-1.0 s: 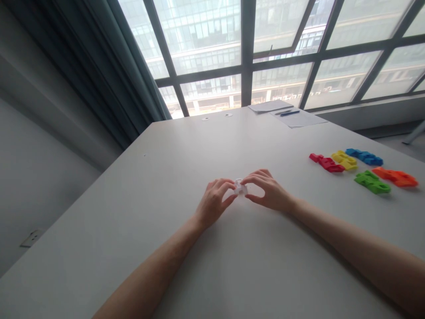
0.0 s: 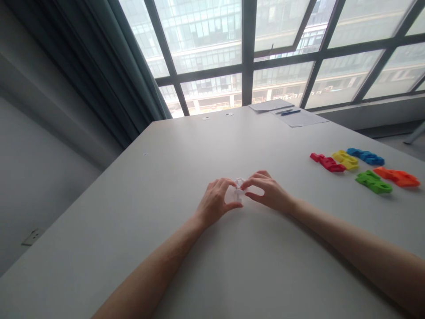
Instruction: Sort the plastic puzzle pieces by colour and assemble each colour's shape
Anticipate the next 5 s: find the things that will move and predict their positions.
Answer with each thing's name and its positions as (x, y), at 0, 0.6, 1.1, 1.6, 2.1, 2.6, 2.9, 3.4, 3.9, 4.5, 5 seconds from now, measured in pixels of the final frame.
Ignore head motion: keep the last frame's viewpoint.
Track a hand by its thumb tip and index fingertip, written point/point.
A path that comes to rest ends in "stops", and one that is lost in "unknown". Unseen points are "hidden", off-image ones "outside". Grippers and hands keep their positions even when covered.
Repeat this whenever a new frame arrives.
small white puzzle piece: hidden hidden hidden hidden (251, 174) (247, 178) (244, 183) (245, 183) (246, 182) (244, 186) (243, 188)
left hand: (241, 205)/(236, 188) (242, 206)/(244, 193) (236, 199)/(236, 191) (234, 196)/(234, 186) (234, 194)/(233, 187) (232, 193)/(233, 186) (232, 192)/(233, 184) (233, 194)/(238, 186) (234, 195)/(237, 186) (233, 200)/(235, 187) (235, 204)/(238, 187)
right hand: (246, 192)/(243, 191) (249, 182)/(247, 181) (248, 185)/(247, 183) (247, 185)/(247, 184) (258, 173)/(257, 172) (253, 180)/(248, 174) (251, 182)/(246, 180) (252, 180)/(247, 180) (252, 180)/(249, 180) (248, 186)/(251, 185) (249, 191)/(249, 188)

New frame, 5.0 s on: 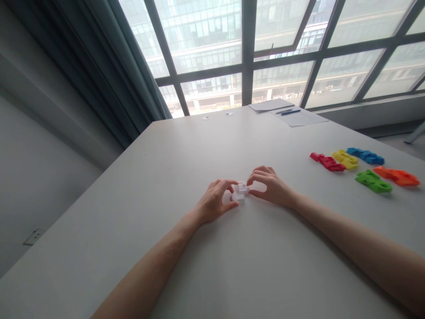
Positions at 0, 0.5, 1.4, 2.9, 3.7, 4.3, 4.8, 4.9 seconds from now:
left hand: (235, 203)/(238, 187) (236, 200)/(237, 185) (235, 199)/(233, 190) (214, 184)/(218, 180) stops
right hand: (249, 190)/(249, 188) (248, 188)/(249, 187) (247, 189)/(244, 185) (252, 180)/(248, 175) (253, 181)/(248, 178) (253, 181)/(248, 177) (252, 178)/(246, 174) (246, 184)/(243, 177)

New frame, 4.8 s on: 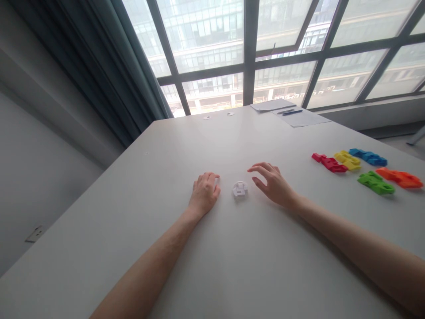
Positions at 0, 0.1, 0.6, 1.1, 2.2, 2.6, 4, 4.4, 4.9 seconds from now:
white puzzle pieces: (240, 190) (240, 190) (241, 189) (251, 194) (311, 189) (349, 186) stops
right hand: (254, 178)/(248, 173) (248, 184)/(244, 177) (242, 195)/(240, 182) (255, 199)/(250, 188) unknown

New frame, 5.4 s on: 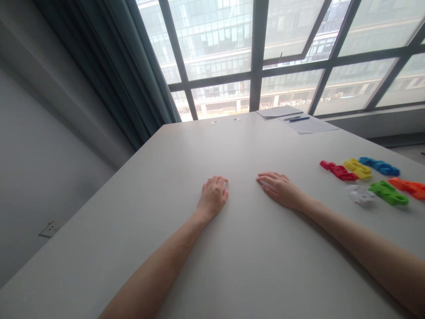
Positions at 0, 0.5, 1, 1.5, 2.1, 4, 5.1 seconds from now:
white puzzle pieces: (361, 194) (361, 194) (361, 194) (361, 194) (361, 194) (361, 194) (272, 217)
red puzzle pieces: (339, 171) (339, 171) (339, 171) (339, 171) (339, 171) (339, 171) (244, 210)
yellow puzzle pieces: (358, 168) (358, 168) (358, 168) (358, 168) (358, 168) (358, 168) (235, 190)
blue puzzle pieces: (380, 166) (380, 166) (380, 166) (380, 166) (380, 166) (380, 166) (234, 179)
green puzzle pieces: (389, 193) (389, 193) (389, 193) (389, 193) (389, 193) (389, 193) (272, 209)
orange puzzle pieces: (408, 187) (408, 187) (408, 187) (408, 187) (408, 187) (408, 187) (253, 193)
left hand: (224, 190)/(228, 182) (223, 190)/(228, 183) (223, 190)/(228, 183) (223, 190)/(228, 183) (224, 190)/(228, 183) (224, 188)/(228, 181) (216, 180)/(219, 174)
right hand: (264, 187)/(257, 182) (264, 187)/(256, 182) (264, 187)/(256, 182) (264, 187)/(256, 182) (264, 187)/(256, 182) (402, 153)/(379, 161) (236, 172)/(231, 172)

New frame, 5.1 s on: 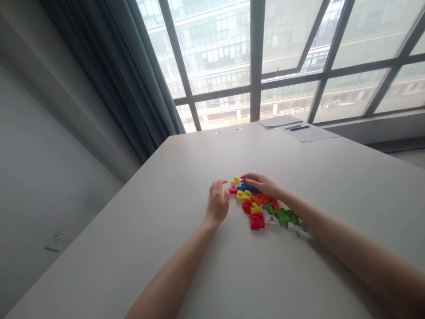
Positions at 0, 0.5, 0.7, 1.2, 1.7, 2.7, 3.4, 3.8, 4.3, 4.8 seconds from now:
white puzzle pieces: (282, 224) (267, 225) (269, 225) (272, 226) stops
red puzzle pieces: (255, 218) (250, 229) (251, 229) (252, 231) (250, 234) (247, 239) (247, 239) (247, 239) (246, 245) (246, 247)
yellow puzzle pieces: (246, 198) (246, 211) (248, 214) (250, 216) (251, 218) (245, 223) (243, 222) (243, 222) (244, 225) (244, 227)
blue puzzle pieces: (248, 188) (247, 193) (251, 193) (241, 185) (239, 185) (236, 197) (232, 201) (230, 203) (234, 196) (232, 204)
green puzzle pieces: (284, 215) (280, 221) (277, 219) (246, 195) (253, 199) (254, 205) (246, 205) (251, 205) stops
orange puzzle pieces: (265, 200) (260, 205) (261, 205) (254, 204) (253, 205) (243, 205) (240, 202) (241, 209) (244, 209) (244, 203)
left hand: (225, 189)/(228, 183) (245, 202)/(248, 191) (247, 204)/(252, 194) (241, 217)/(248, 207) (249, 207)/(253, 194) (234, 191)/(239, 185) (233, 200)/(234, 197) (226, 199)/(229, 196) (233, 209)/(244, 199) (222, 195)/(226, 194)
right hand: (244, 180)/(239, 180) (285, 226)/(277, 201) (282, 235)/(272, 210) (249, 192)/(240, 188) (250, 188)/(242, 179) (247, 188)/(239, 183) (249, 206)/(240, 199) (260, 202)/(247, 196) (257, 206)/(249, 195) (255, 204)/(247, 196)

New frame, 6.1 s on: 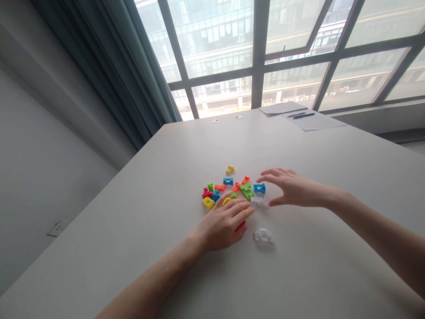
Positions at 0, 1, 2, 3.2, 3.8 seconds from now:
white puzzle pieces: (263, 237) (263, 237) (262, 236) (253, 209) (233, 201)
red puzzle pieces: (240, 227) (225, 214) (219, 208) (236, 214) (215, 202)
yellow puzzle pieces: (224, 202) (222, 200) (221, 199) (245, 212) (224, 204)
blue puzzle pieces: (220, 191) (220, 191) (214, 194) (225, 176) (225, 175)
green puzzle pieces: (244, 191) (246, 191) (242, 186) (238, 183) (242, 196)
orange puzzle pieces: (237, 186) (238, 189) (231, 184) (240, 206) (221, 197)
left hand: (245, 225)/(256, 214) (230, 205)/(230, 193) (206, 203)/(205, 190) (248, 216)/(244, 191) (219, 201)/(226, 186)
right hand: (268, 204)/(257, 185) (257, 194)/(258, 193) (240, 223)/(230, 210) (238, 189)/(229, 178) (245, 197)/(235, 187)

